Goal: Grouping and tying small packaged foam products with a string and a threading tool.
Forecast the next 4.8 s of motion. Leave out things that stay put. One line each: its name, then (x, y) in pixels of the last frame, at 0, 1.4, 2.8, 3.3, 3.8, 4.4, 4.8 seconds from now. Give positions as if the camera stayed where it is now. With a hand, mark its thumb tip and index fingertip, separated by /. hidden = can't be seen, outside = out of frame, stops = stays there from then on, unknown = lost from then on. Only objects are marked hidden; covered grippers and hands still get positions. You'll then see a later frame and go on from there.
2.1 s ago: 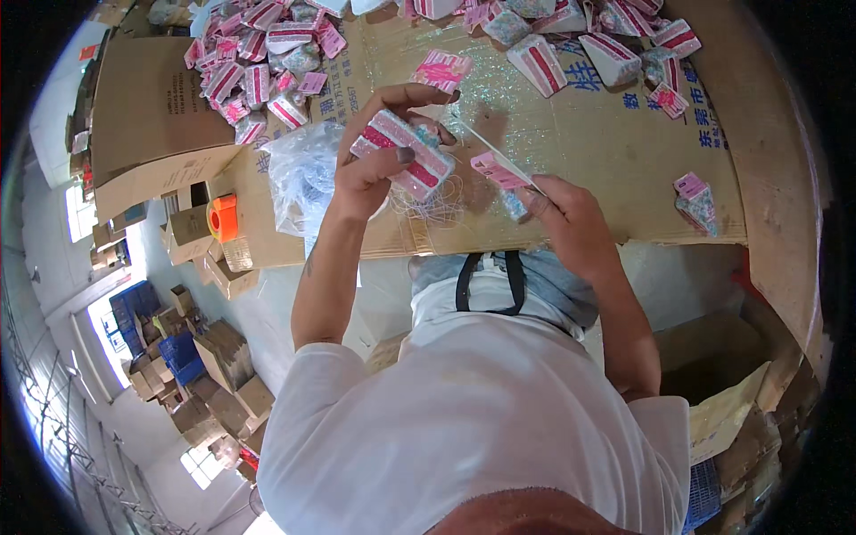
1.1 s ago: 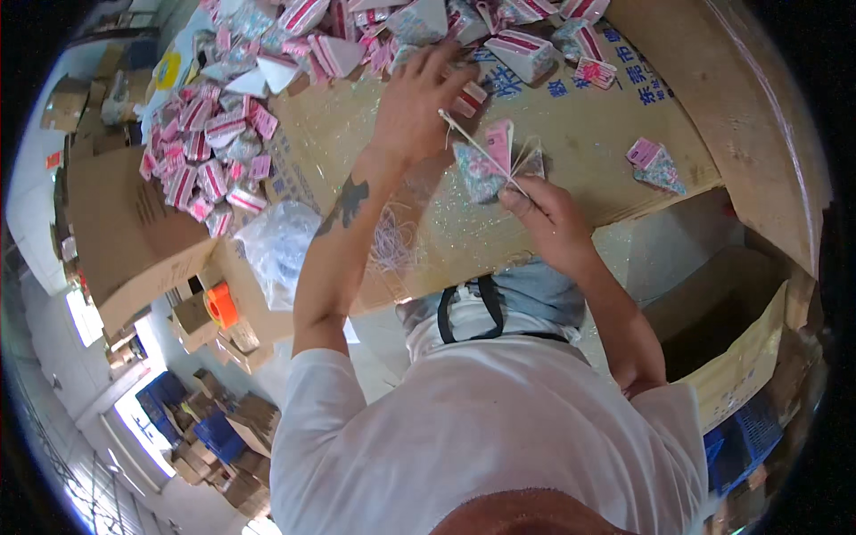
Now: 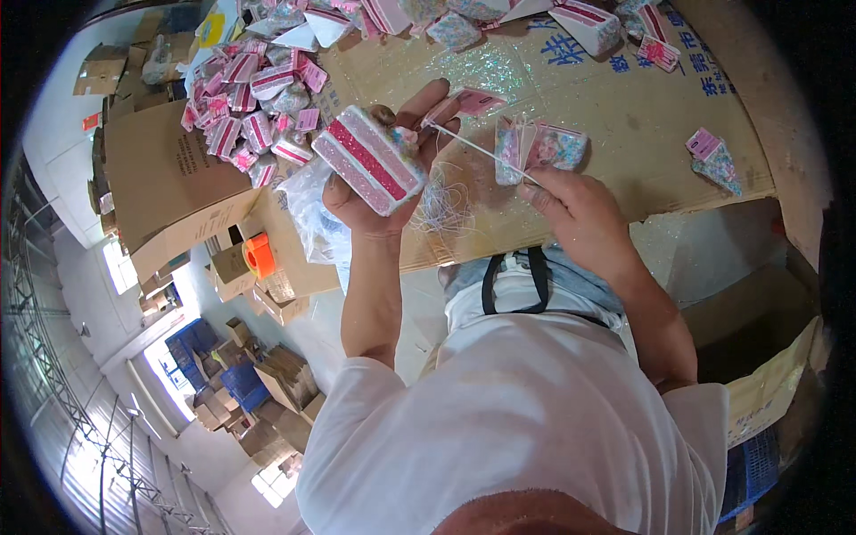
thin white threading tool: (484, 152) (498, 112) (489, 143) (480, 150) (532, 131) (497, 98) (476, 125)
bunch of tagged foam cake slices: (538, 148) (517, 107) (518, 142) (524, 146) (543, 127) (534, 118) (525, 128)
pink striped foam cake slice: hidden (354, 101) (406, 207) (415, 216) hidden hidden hidden
pink striped foam cake slice: hidden hidden hidden hidden (441, 6) (450, 58) (455, 58)
left hand: (323, 178)/(389, 98) (335, 111)/(357, 55) (423, 226)/(428, 180) (422, 246)/(440, 192) (419, 2)/outside (389, 25)/(386, 38) (404, 84)/(405, 90)
right hand: (528, 193)/(529, 179) (528, 153)/(528, 140) (530, 175)/(532, 167) (528, 181)/(528, 171) (541, 165)/(536, 155) (531, 143)/(528, 133) (518, 159)/(517, 148)

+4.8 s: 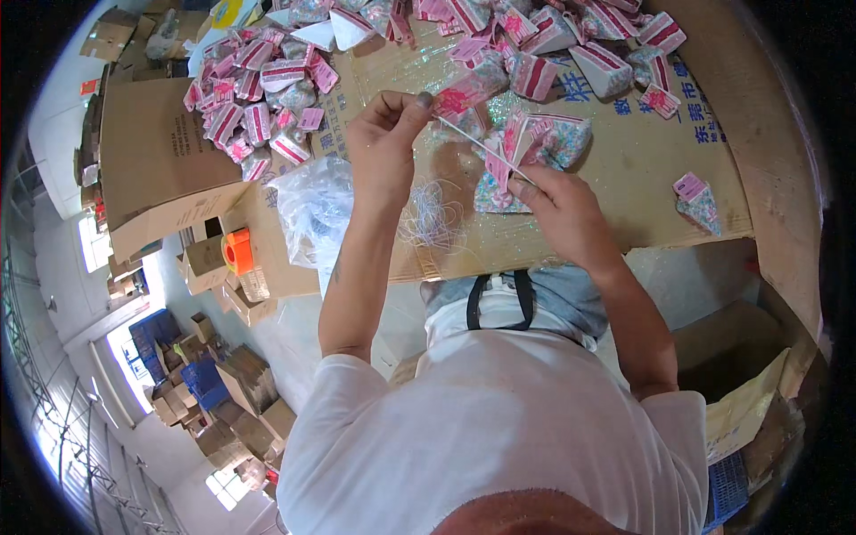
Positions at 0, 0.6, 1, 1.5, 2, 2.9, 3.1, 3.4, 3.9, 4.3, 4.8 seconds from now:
thin white threading tool: (484, 148) (529, 182) (525, 138) (527, 147) (522, 147) (493, 164) (473, 159) (478, 165) (474, 181) (280, 228) (339, 173)
bunch of tagged foam cake slices: (530, 158) (534, 156) (538, 161) (549, 160) (550, 167) (503, 174) (490, 174) (490, 174) (487, 175) (481, 179) (467, 200)
pink striped foam cake slice: (479, 83) (454, 136) (477, 125) (506, 105) (500, 113) hidden hidden hidden hidden hidden hidden
pink striped foam cake slice: hidden (486, 75) (486, 75) (478, 71) (470, 68) (454, 120) (442, 126) hidden hidden hidden hidden
pink striped foam cake slice: (532, 76) (532, 76) (532, 76) (532, 76) (532, 76) (494, 98) (482, 105) stops
thin white string: hidden hidden hidden hidden hidden hidden hidden hidden (432, 162) (351, 208) (428, 186)
left hand: (426, 99)/(425, 105) (494, 185)/(491, 171) (478, 35)/(473, 28) (513, 36)/(494, 29) (414, 21)/(418, 22) (458, 168)/(453, 161) (411, 145)/(400, 133) (426, 150)/(420, 150) (414, 164)/(413, 166) (251, 234)/(255, 236) (364, 159)/(351, 159)
right hand: (521, 186)/(519, 175) (519, 190)/(520, 173) (539, 181)/(536, 168) (546, 191)/(544, 178) (542, 188)/(537, 174) (503, 196)/(500, 182) (494, 202)/(490, 189) (493, 201)/(491, 191) (495, 206)/(496, 197) (533, 201)/(533, 193) (525, 196)/(519, 179)

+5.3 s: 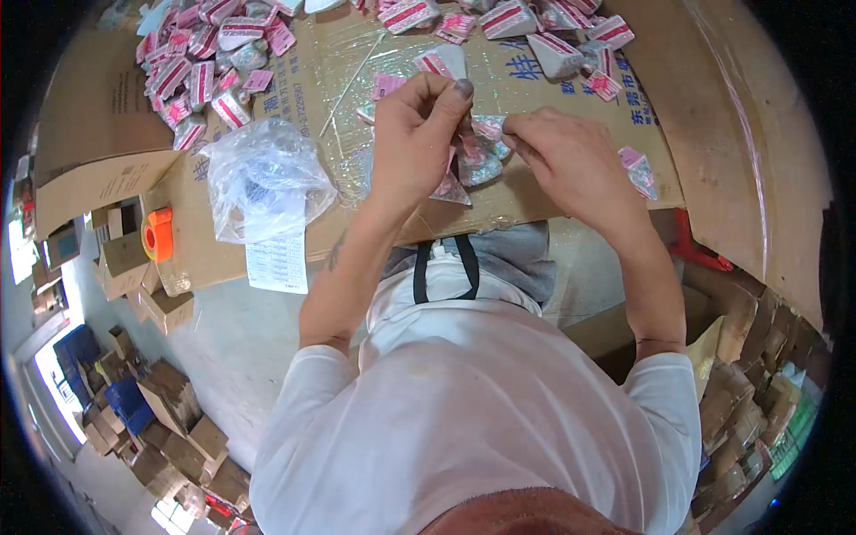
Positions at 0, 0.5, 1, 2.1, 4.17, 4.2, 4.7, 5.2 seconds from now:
bunch of tagged foam cake slices: (461, 150) (469, 144) (468, 144) (464, 152) (453, 143) (453, 144) (435, 139) (434, 138)
thin white string: (479, 114) (497, 127) (496, 128) (491, 134) (502, 139) (502, 140) (495, 141) (515, 120)
left hand: (467, 94)/(470, 110) (488, 139)/(491, 127) (469, 138)/(473, 128) (484, 138)/(473, 116) (489, 144)/(490, 142) (490, 145)/(491, 144) (486, 150)/(487, 148) (504, 130)/(498, 115)
right hand: (524, 143)/(516, 129) (520, 145)/(512, 129) (522, 125)/(514, 96) (510, 138)/(500, 121) (516, 148)/(506, 127) (517, 147)/(505, 124) (525, 145)/(495, 125) (533, 124)/(533, 120)

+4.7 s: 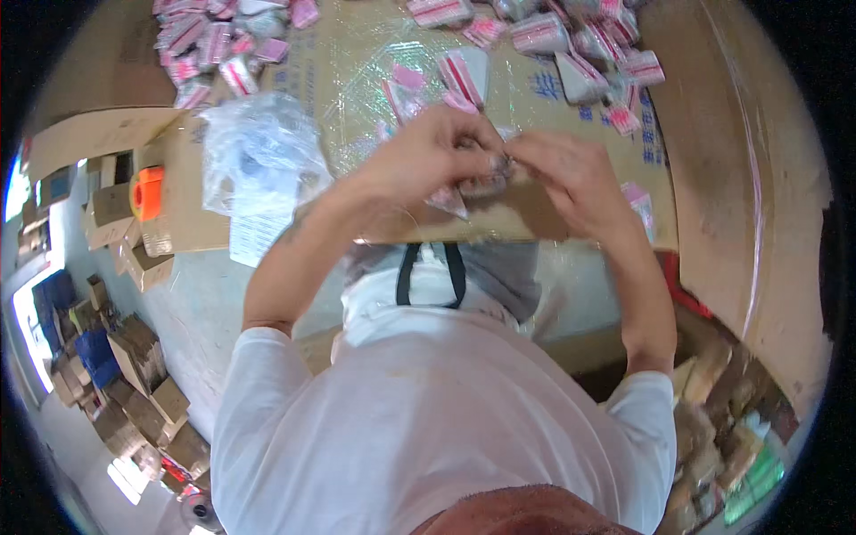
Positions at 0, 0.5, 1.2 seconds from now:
thin white string: (508, 160) (532, 143) (520, 143)
left hand: (497, 168)/(498, 166) (519, 152)/(516, 135) (502, 152)/(511, 136)
right hand: (537, 170)/(512, 145) (548, 150)/(549, 147) (518, 162)/(517, 155)

